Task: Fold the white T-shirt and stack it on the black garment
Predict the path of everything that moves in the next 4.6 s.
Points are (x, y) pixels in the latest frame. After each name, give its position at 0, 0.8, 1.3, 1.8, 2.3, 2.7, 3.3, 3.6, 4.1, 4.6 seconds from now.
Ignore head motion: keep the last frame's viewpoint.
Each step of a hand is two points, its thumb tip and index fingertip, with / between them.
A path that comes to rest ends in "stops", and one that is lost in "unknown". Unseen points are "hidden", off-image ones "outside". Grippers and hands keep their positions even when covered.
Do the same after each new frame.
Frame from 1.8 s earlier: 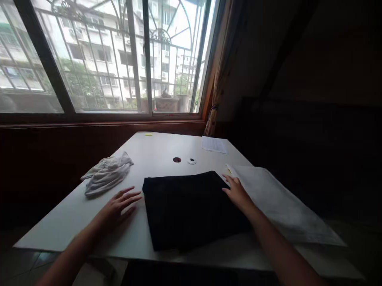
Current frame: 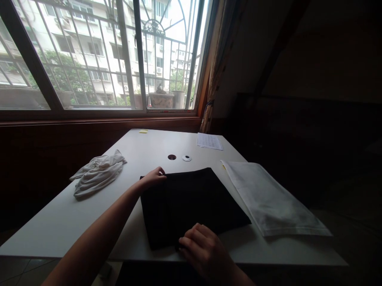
black folded garment: (190, 206) (190, 206) (189, 202) (180, 200) (180, 205) stops
left hand: (168, 178)/(165, 175) (168, 177)/(167, 176) (167, 161)/(165, 161) (147, 168)/(147, 167) (143, 175)/(147, 171) (183, 193)/(186, 182) (191, 210)/(196, 194) (195, 236)/(205, 218) (163, 185)/(165, 175) (148, 184)/(148, 173)
right hand: (185, 247)/(179, 242) (184, 245)/(178, 242) (186, 227)/(180, 220) (147, 241)/(144, 236) (153, 240)/(156, 243) (200, 211)/(198, 193) (203, 196)/(199, 186) (194, 180)/(193, 170) (201, 179)/(203, 169) (219, 210)/(220, 194)

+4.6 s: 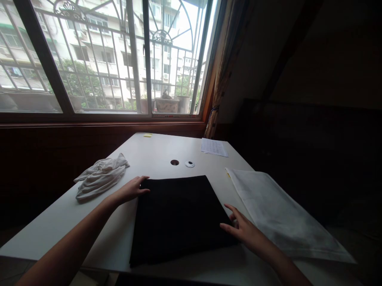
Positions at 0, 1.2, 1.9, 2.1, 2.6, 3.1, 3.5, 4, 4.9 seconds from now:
black folded garment: (181, 217) (197, 218) (205, 210) (207, 208) (231, 195) (284, 191) (274, 202) (276, 202) (283, 209)
left hand: (149, 190)/(150, 178) (158, 200)/(158, 198) (182, 178)/(179, 177) (182, 179)/(179, 177) (200, 165)/(196, 162) (239, 152)/(232, 146) (243, 178)/(228, 168) (265, 210)/(251, 186) (257, 202)/(264, 199)
right hand: (222, 222)/(224, 204) (216, 185)/(219, 177) (230, 208)/(238, 196) (234, 218)/(241, 203) (268, 211)/(267, 195) (316, 185)/(317, 177) (311, 208)/(308, 204) (317, 208)/(318, 206) (323, 217)/(323, 215)

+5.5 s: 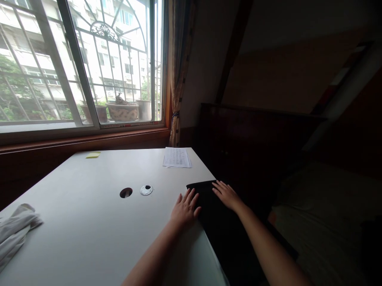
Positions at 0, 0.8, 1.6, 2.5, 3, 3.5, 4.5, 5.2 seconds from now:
black folded garment: (239, 226) (240, 227) (233, 229) (226, 225) stops
white T-shirt: (16, 230) (16, 230) (16, 230) (16, 230) (16, 230) (16, 230) (16, 230) outside
left hand: (200, 209)/(199, 194) (184, 194)/(183, 185) (186, 207)/(194, 192) (186, 205)/(192, 190) (186, 206)/(190, 191) (186, 205)/(186, 189) (158, 272)/(168, 240) outside
right hand: (213, 190)/(212, 184) (190, 193)/(192, 186) (242, 194)/(241, 192) (210, 254)/(205, 228) (280, 251)/(277, 238) (213, 196)/(216, 183) (209, 196)/(207, 190) (209, 196)/(207, 191)

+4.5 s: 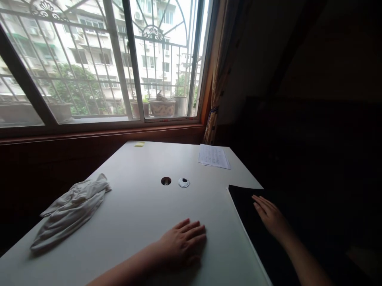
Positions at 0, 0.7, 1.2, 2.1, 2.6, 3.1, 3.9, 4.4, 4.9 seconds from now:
white T-shirt: (73, 211) (83, 201) (151, 227) (154, 213) (163, 231) (169, 237) (145, 218) (165, 211) outside
left hand: (200, 263)/(209, 237) (91, 200)/(87, 191) (159, 225)/(160, 202) (98, 194)/(98, 192) (110, 200)/(113, 202) (135, 227)/(142, 206) (97, 182)/(94, 178) unknown

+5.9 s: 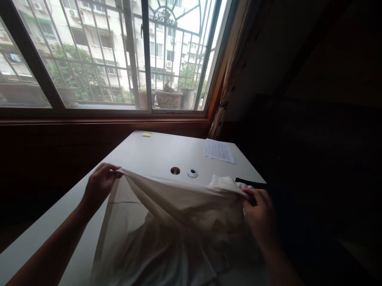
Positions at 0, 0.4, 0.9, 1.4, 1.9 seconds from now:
white T-shirt: (179, 226) (178, 210) (173, 203) (171, 204) (169, 228)
left hand: (121, 173)/(121, 172) (107, 172)/(106, 169) (95, 155)/(92, 148) (190, 237)/(199, 217) outside
right hand: (242, 195)/(240, 191) (247, 196)/(249, 193) (247, 187)/(249, 179) (221, 204)/(221, 208) (204, 224)/(201, 213)

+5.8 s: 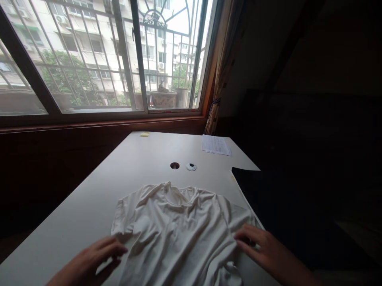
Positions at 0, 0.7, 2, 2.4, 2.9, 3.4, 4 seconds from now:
white T-shirt: (179, 238) (177, 232) (168, 219) (166, 219) stops
right hand: (238, 242)/(235, 245) (216, 189)/(219, 193) (191, 166)/(192, 168) (198, 168)/(199, 174) (218, 188)/(220, 187) (222, 185)/(220, 181) (173, 180)/(172, 179)

